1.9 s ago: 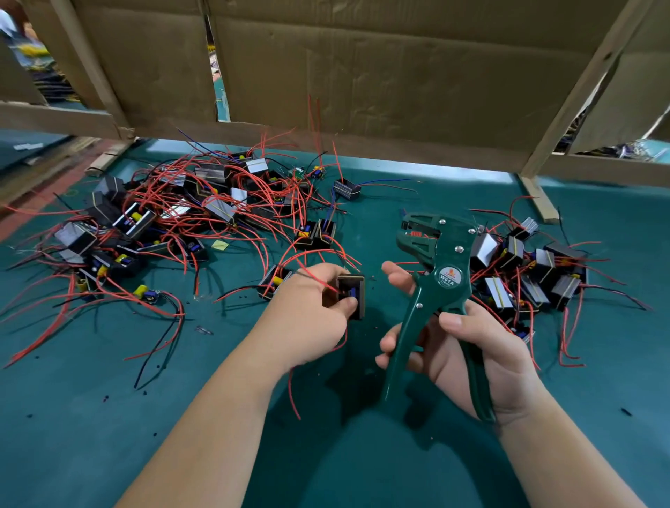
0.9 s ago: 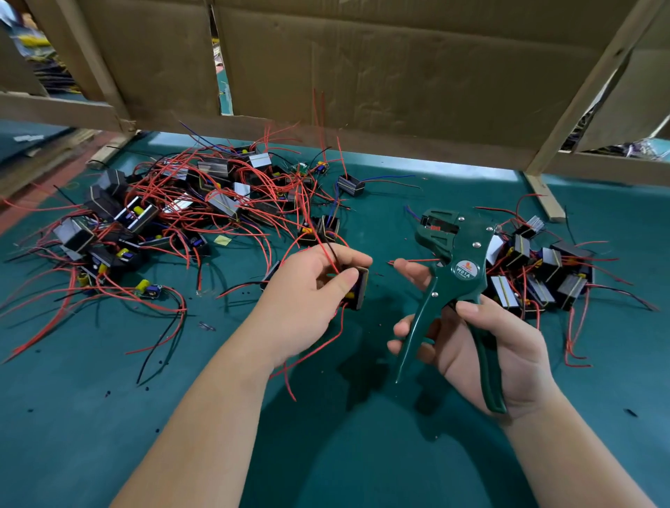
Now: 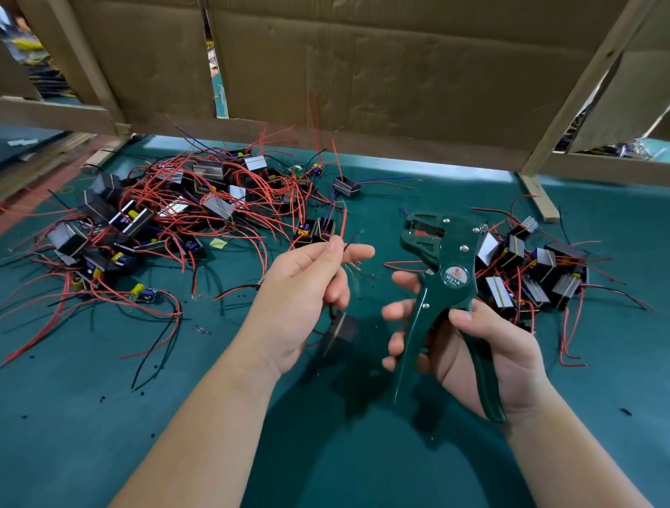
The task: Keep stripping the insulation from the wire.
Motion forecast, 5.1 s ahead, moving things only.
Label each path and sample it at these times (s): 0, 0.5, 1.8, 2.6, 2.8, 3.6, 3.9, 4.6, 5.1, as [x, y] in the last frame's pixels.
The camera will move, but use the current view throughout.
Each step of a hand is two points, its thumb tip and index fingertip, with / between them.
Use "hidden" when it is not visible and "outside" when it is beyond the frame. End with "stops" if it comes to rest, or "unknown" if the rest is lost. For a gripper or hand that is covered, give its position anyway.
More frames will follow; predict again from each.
green wire stripper: [449, 285] [457, 283] [463, 275] [431, 307] [431, 308] [433, 311] [429, 300] [455, 291] [433, 309]
black and silver module with wires: [339, 335] [288, 313] [297, 338] [318, 329] [324, 328] hidden hidden hidden hidden
left hand: [340, 242]/[368, 263] [283, 219]/[304, 229] [320, 251]/[330, 264] [348, 240]/[350, 251] [350, 239]/[354, 250] [360, 248]/[357, 264] [333, 240]/[346, 250] [320, 237]/[334, 250] [356, 263]/[353, 284]
right hand: [445, 322]/[386, 283] [454, 309]/[392, 279] [444, 300]/[411, 271] [421, 343]/[368, 316] [420, 343]/[368, 317] [411, 337]/[388, 335] [390, 300]/[393, 337] [434, 311]/[412, 318] [427, 352]/[391, 338]

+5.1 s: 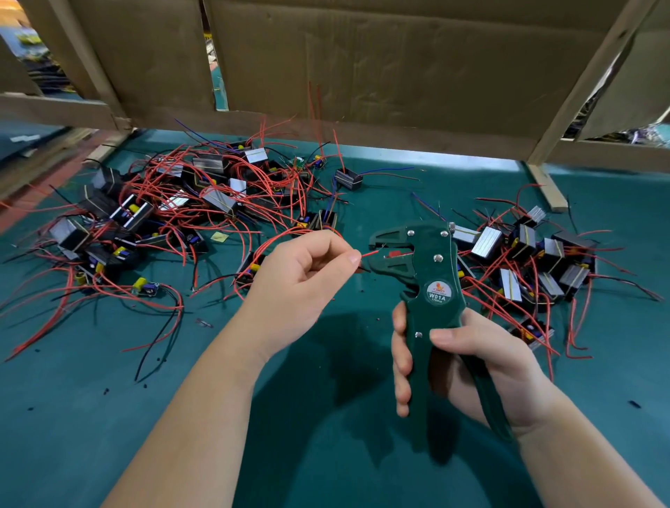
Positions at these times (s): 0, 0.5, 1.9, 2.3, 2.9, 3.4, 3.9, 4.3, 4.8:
green wire stripper: [434, 301] [436, 305] [430, 317] [432, 315] [429, 294] [443, 288] [397, 313] [516, 255] [466, 264]
black and silver module with wires: hidden hidden hidden hidden hidden [301, 311] [341, 299] [488, 221] [507, 247]
black and silver module with wires: [248, 273] [248, 273] [248, 273] [248, 273] [248, 273] [248, 273] [248, 273] [265, 260] [253, 261]
left hand: [356, 254]/[354, 276] [359, 258]/[360, 275] [352, 264]/[345, 285] [352, 262]/[344, 283] [337, 267]/[344, 285] [301, 224]/[328, 226] [305, 233]/[314, 250] [264, 257]/[255, 220] [269, 252]/[255, 231]
right hand: [428, 344]/[392, 330] [414, 333]/[396, 336] [414, 344]/[383, 344] [420, 329]/[388, 346] [412, 296]/[402, 335] [422, 320]/[395, 306] [386, 353]/[331, 316] [477, 293]/[465, 258] [426, 294]/[437, 282]

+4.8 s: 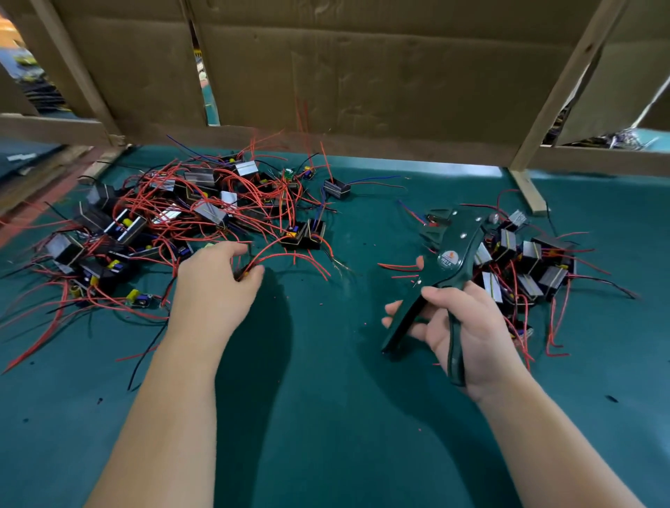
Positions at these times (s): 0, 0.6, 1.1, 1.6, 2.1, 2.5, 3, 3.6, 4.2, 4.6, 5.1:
green wire stripper: [445, 267] [439, 274] [438, 276] [433, 280] [391, 297] [396, 295] [400, 293] [418, 289] [396, 304] stops
black and silver module with wires: [241, 270] [253, 271] [268, 235] [271, 235] [305, 245] [321, 288] hidden hidden hidden hidden hidden
left hand: [259, 261]/[245, 241] [264, 270]/[249, 253] [283, 236]/[264, 238] [271, 232]/[274, 234] [308, 243]/[308, 246] [266, 231]/[219, 202] [353, 289]/[350, 301] [321, 246]/[326, 259] [332, 253]/[334, 267] [328, 247]/[329, 263] [333, 253]/[329, 269]
right hand: [408, 297]/[419, 285] [416, 307]/[402, 277] [416, 311]/[395, 264] [413, 313]/[388, 265] [375, 342]/[333, 300] [384, 331]/[340, 303] [392, 326]/[351, 299] [397, 319]/[362, 296] [380, 336]/[344, 327] [386, 335]/[345, 323] [379, 336]/[345, 332]

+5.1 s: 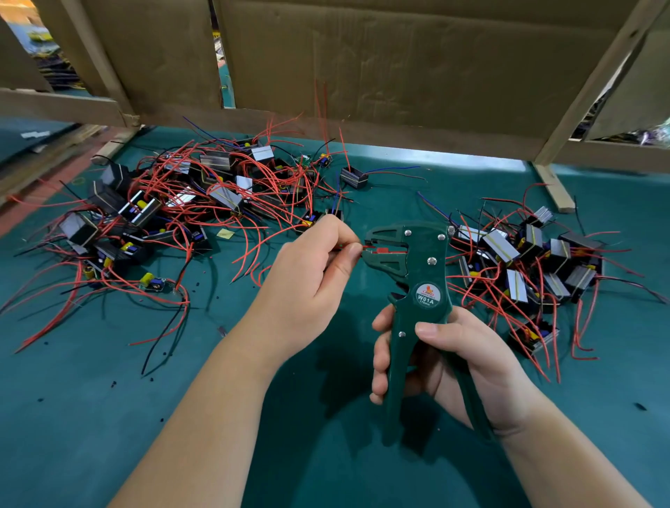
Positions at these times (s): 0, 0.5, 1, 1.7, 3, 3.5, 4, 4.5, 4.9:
green wire stripper: [423, 303] [425, 302] [427, 302] [422, 302] [431, 295] [451, 287] [424, 300] [423, 305] [420, 307]
left hand: [356, 244]/[352, 260] [357, 243]/[356, 256] [356, 243]/[357, 258] [356, 246]/[355, 259] [352, 255]/[352, 251] [334, 234]/[345, 250] [355, 245]/[361, 254] [354, 257]/[365, 263] [352, 261]/[364, 263]
right hand: [408, 333]/[368, 327] [408, 322]/[376, 331] [410, 324]/[377, 332] [405, 322]/[375, 332] [402, 300]/[403, 335] [440, 319]/[407, 315] [415, 334]/[371, 328] [413, 341]/[375, 334] [401, 336]/[376, 338]

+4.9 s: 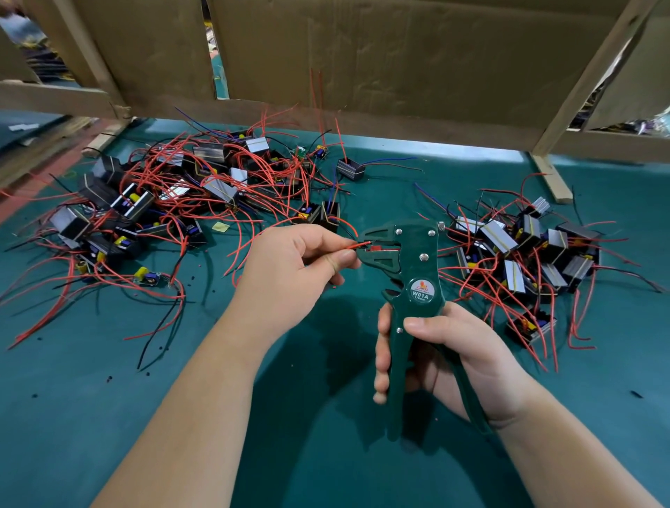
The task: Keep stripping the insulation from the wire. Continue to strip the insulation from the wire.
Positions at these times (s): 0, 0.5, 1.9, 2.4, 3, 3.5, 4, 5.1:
green wire stripper: [418, 297] [421, 296] [464, 265] [448, 269] [401, 294] [517, 244] [502, 248] [480, 258]
left hand: [349, 252]/[361, 255] [349, 242]/[353, 247] [348, 241]/[337, 261] [370, 258]/[359, 279] [311, 197]/[358, 211] [291, 225]/[274, 204] [274, 238]/[281, 245] [279, 239]/[249, 209]
right hand: [398, 328]/[374, 329] [383, 316]/[378, 336] [440, 297]/[384, 259] [429, 309]/[381, 258] [390, 343]/[345, 317] [463, 266]/[490, 232] [452, 269]/[461, 261] [443, 286]/[439, 263]

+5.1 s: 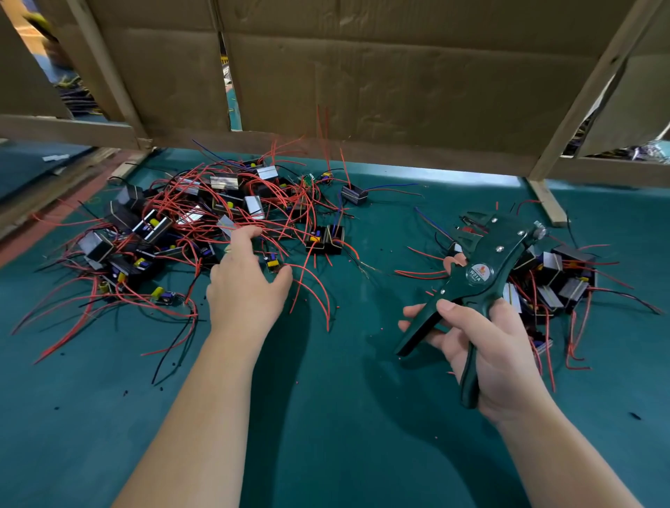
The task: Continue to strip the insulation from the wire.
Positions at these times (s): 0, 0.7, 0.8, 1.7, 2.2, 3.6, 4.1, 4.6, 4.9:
green wire stripper: [473, 281] [470, 283] [473, 284] [464, 285] [466, 289] [459, 285] [469, 277] [474, 278] [479, 281]
black module with yellow part and red wires: [271, 261] [310, 244] [310, 244] [310, 244] [310, 244] [310, 244] hidden hidden hidden
bunch of black modules with red wires: [132, 265] [132, 265] [132, 265] [222, 263] [312, 281] hidden hidden hidden hidden
left hand: [286, 261]/[258, 233] [221, 262]/[181, 221] [223, 267]/[187, 236] [228, 246]/[211, 243] [167, 266]/[129, 244] [292, 276]/[298, 284] [340, 281]/[356, 232] [340, 244]/[341, 214] [312, 236]/[322, 242]
right hand: [439, 307]/[436, 284] [439, 312]/[432, 284] [440, 312]/[433, 288] [436, 313]/[425, 280] [436, 315]/[424, 276] [431, 312]/[417, 280] [441, 295]/[436, 278] [444, 296]/[442, 284] [444, 296]/[452, 296]

